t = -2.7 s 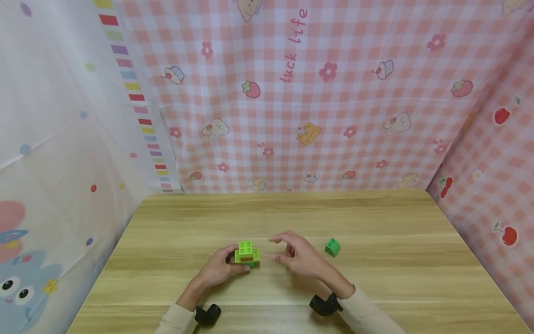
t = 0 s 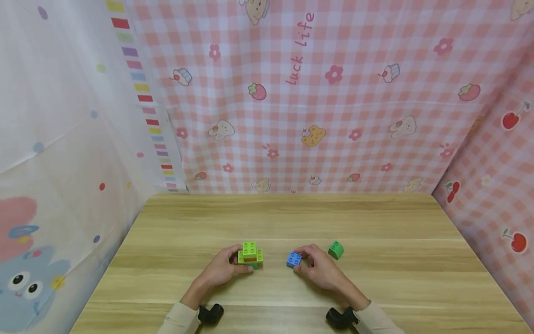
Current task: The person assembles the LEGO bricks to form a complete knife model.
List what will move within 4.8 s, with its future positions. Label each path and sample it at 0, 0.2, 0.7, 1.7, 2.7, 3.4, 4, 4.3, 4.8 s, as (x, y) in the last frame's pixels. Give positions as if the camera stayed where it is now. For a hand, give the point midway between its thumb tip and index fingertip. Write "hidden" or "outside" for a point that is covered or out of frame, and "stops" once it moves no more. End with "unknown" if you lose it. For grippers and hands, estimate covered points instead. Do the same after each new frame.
blue square brick: (294, 260) (294, 258) (289, 247) (271, 236) (250, 243) stops
right hand: (292, 256) (292, 254) (288, 244) (269, 234) (250, 239) (247, 241) stops

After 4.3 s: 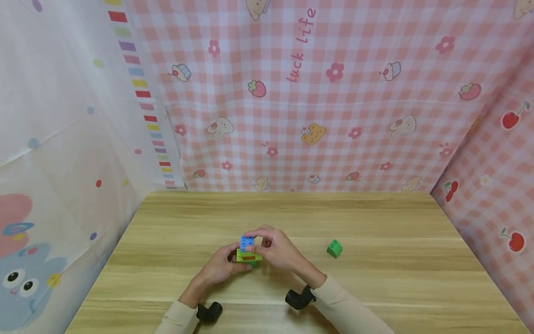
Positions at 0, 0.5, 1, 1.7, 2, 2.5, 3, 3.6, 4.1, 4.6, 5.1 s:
right hand: (245, 240) (245, 240) (245, 241) (245, 241) (245, 241) (245, 240) (260, 234) (297, 226) (321, 229) (329, 238) (329, 241)

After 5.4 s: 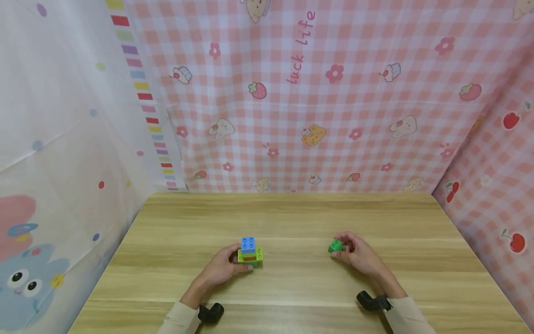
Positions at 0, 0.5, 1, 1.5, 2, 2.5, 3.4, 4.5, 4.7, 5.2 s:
green curved brick: (336, 247) (336, 245) (326, 235) (311, 228) (293, 224) (276, 226) (252, 235) (247, 239) stops
right hand: (330, 242) (330, 240) (321, 231) (305, 224) (289, 220) (272, 223) (249, 233) (245, 236) stops

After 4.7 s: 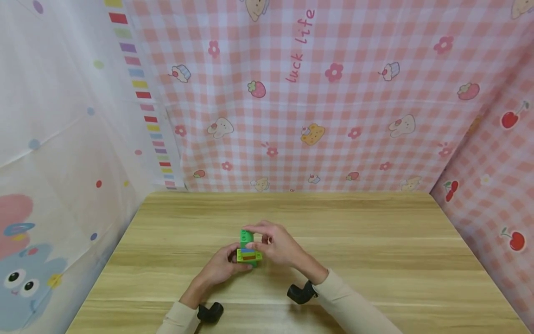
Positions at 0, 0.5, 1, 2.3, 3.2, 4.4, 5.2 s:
blue square brick: (247, 249) (247, 249) (247, 249) (247, 249) (251, 244) (287, 223) (293, 224)
green curved brick: (247, 238) (247, 238) (247, 240) (246, 238) (250, 231) (287, 214) (292, 216)
lime, orange and green brick stack: (249, 258) (249, 258) (249, 258) (249, 257) (251, 255) (286, 244) (292, 245)
left hand: (251, 252) (252, 252) (252, 252) (248, 249) (247, 243) (283, 237) (289, 239)
right hand: (244, 235) (244, 234) (244, 236) (246, 237) (252, 233) (288, 223) (293, 225)

